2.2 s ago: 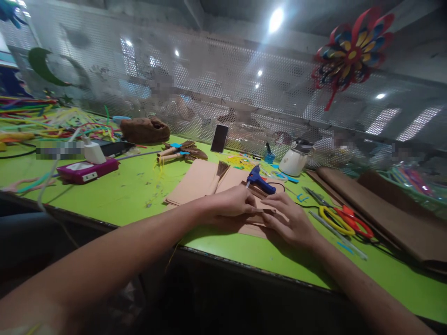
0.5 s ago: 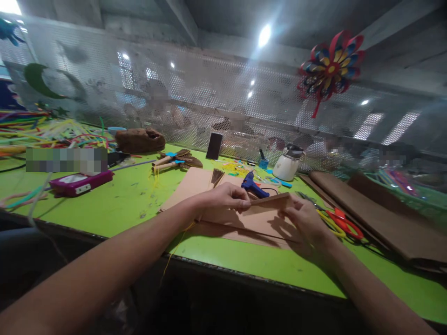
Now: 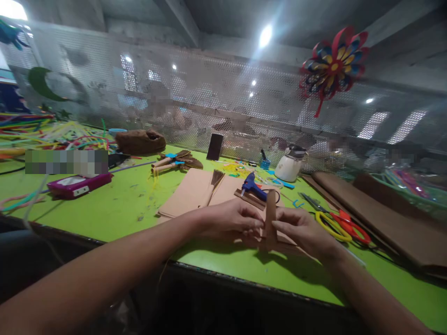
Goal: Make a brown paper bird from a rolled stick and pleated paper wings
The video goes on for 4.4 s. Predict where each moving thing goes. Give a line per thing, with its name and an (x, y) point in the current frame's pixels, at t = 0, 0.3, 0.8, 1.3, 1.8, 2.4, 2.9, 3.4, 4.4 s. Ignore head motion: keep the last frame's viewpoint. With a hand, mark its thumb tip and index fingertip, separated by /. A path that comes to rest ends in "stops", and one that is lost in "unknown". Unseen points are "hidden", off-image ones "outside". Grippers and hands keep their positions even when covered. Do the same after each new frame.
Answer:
folded brown paper strip: (270, 220) (248, 227) (249, 224) (251, 229) (251, 227) (252, 225) (252, 225) (252, 225) (258, 225)
left hand: (264, 226)/(267, 234) (253, 208)/(250, 217) (248, 226)/(247, 228) (248, 228)/(241, 227) (241, 226)/(237, 225) (239, 222)/(235, 224) (243, 223)/(238, 227) (238, 221)/(236, 224) (253, 224)/(248, 226)
right hand: (272, 227)/(268, 232) (260, 228)/(261, 238) (252, 226)/(250, 231) (256, 228)/(260, 237) (265, 229)/(267, 238) (268, 230)/(269, 237) (263, 227)/(261, 232) (265, 225)/(266, 233) (272, 223)/(274, 232)

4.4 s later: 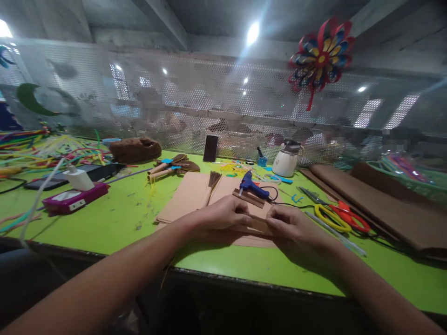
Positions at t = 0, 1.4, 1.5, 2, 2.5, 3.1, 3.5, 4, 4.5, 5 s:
folded brown paper strip: (257, 224) (259, 211) (259, 212) (259, 214) (267, 214) (263, 217) (258, 216) (255, 216) (257, 219) (258, 224)
left hand: (252, 223)/(247, 226) (248, 207)/(248, 199) (249, 208)/(249, 200) (250, 213)/(259, 201) (247, 202)/(256, 192) (257, 206)/(263, 202) (258, 207)/(263, 206) (255, 217)/(254, 209) (254, 217)/(251, 211) (254, 222)/(262, 219)
right hand: (270, 221)/(274, 229) (270, 215)/(272, 225) (269, 215)/(270, 224) (268, 215)/(267, 224) (270, 209)/(265, 217) (266, 214)/(267, 225) (267, 217)/(264, 222) (263, 223)/(262, 231) (265, 220)/(275, 240) (264, 219)/(273, 238)

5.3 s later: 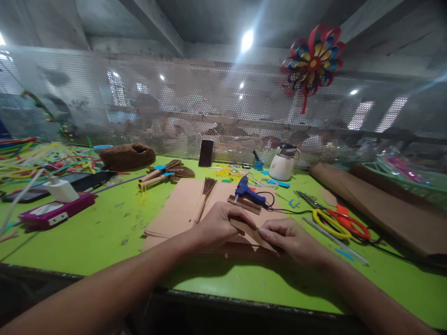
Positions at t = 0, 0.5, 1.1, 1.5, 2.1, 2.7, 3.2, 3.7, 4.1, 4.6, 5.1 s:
folded brown paper strip: (254, 235) (259, 237) (258, 236) (260, 236) (262, 234) (262, 226) (257, 226) (257, 227) (258, 228) (257, 228) (258, 224)
left hand: (247, 231)/(258, 230) (248, 233)/(258, 228) (243, 232)/(257, 225) (248, 231)/(260, 223) (235, 233)/(263, 219) (235, 221)/(256, 210) (252, 225)/(257, 219) (253, 224)/(258, 219) (255, 224)/(257, 224) (254, 225)/(256, 222) (251, 222)/(254, 217)
right hand: (260, 231)/(272, 250) (262, 235)/(277, 250) (265, 235)/(280, 250) (267, 234)/(280, 250) (269, 233)/(285, 248) (274, 225)/(288, 240) (268, 227)/(278, 241) (263, 230)/(260, 235) (265, 228)/(261, 238) (264, 227)/(265, 241) (265, 224)/(264, 238)

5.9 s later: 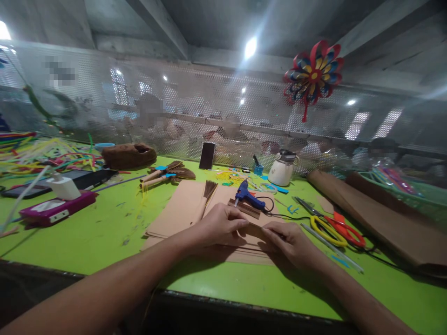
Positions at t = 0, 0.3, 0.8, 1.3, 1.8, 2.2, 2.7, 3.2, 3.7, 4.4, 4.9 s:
folded brown paper strip: (256, 231) (255, 234) (258, 239) (256, 238) (255, 240) (255, 240) (255, 240) (254, 241) (254, 241) (257, 243) (253, 234)
left hand: (247, 230)/(249, 232) (253, 230)/(251, 240) (254, 237)/(261, 234) (253, 237)/(256, 231) (252, 235)/(254, 235) (250, 234)/(253, 236) (250, 232)/(251, 236) (248, 233)/(248, 238) (245, 234)/(247, 237) (251, 233)/(255, 239) (242, 223)/(240, 227)
right hand: (264, 232)/(263, 244) (263, 234)/(259, 242) (263, 234)/(269, 250) (263, 236)/(267, 250) (263, 236)/(268, 252) (263, 237)/(269, 252) (262, 237)/(267, 252) (261, 238)/(267, 253) (263, 237)/(272, 253) (261, 238)/(269, 252) (266, 233)/(276, 248)

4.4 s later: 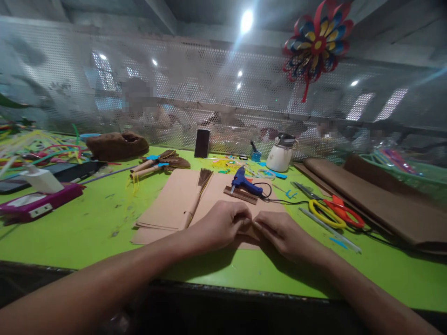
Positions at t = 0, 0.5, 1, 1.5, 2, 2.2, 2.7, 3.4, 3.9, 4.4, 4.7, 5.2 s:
folded brown paper strip: (251, 230) (248, 221) (249, 220) (248, 217) (244, 224) (247, 226) (246, 229) (246, 229) (254, 231) (251, 229) (245, 226) (242, 226)
left hand: (246, 220)/(250, 227) (237, 211)/(235, 214) (234, 210)/(239, 208) (232, 188)/(237, 203) (232, 219)/(233, 224) (234, 222)/(236, 227) (234, 224)/(236, 227) (234, 229)/(236, 232) (241, 235)/(238, 235) (241, 219)/(235, 232) (235, 223)/(230, 233) (242, 222)/(238, 230)
right hand: (256, 225)/(264, 238) (261, 220)/(272, 234) (264, 218)/(269, 232) (264, 216)/(260, 225) (259, 223)/(260, 230) (259, 223)/(259, 230) (257, 226)/(258, 231) (256, 226)/(258, 233) (267, 233)/(268, 237) (266, 235)/(268, 242) (259, 230)/(261, 236) (245, 221)/(249, 232)

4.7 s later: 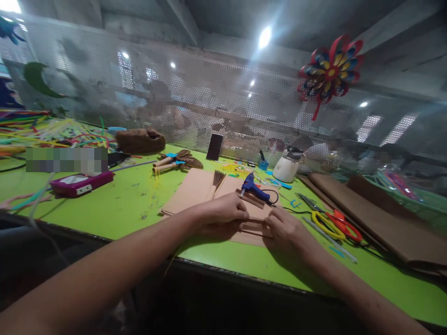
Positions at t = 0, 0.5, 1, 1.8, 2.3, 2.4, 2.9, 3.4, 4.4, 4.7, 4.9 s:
folded brown paper strip: (256, 223) (253, 223) (254, 224) (252, 223) (258, 203) (258, 204) (258, 200) (257, 204) (250, 225) stops
left hand: (247, 220)/(242, 227) (254, 219)/(249, 226) (247, 221)/(240, 223) (242, 219)/(243, 222) (249, 213)/(250, 214) (249, 217)/(249, 215) (253, 194)/(248, 202) (260, 208)/(260, 217) (244, 223)/(243, 228) (240, 222)/(239, 227) (237, 223)/(235, 226)
right hand: (267, 229)/(269, 234) (256, 219)/(259, 229) (264, 225)/(266, 232) (261, 225)/(263, 229) (264, 217)/(260, 217) (264, 219)/(261, 220) (265, 206)/(263, 210) (262, 210)/(253, 201) (254, 224)/(256, 228) (261, 224)/(259, 229) (265, 226)/(262, 230)

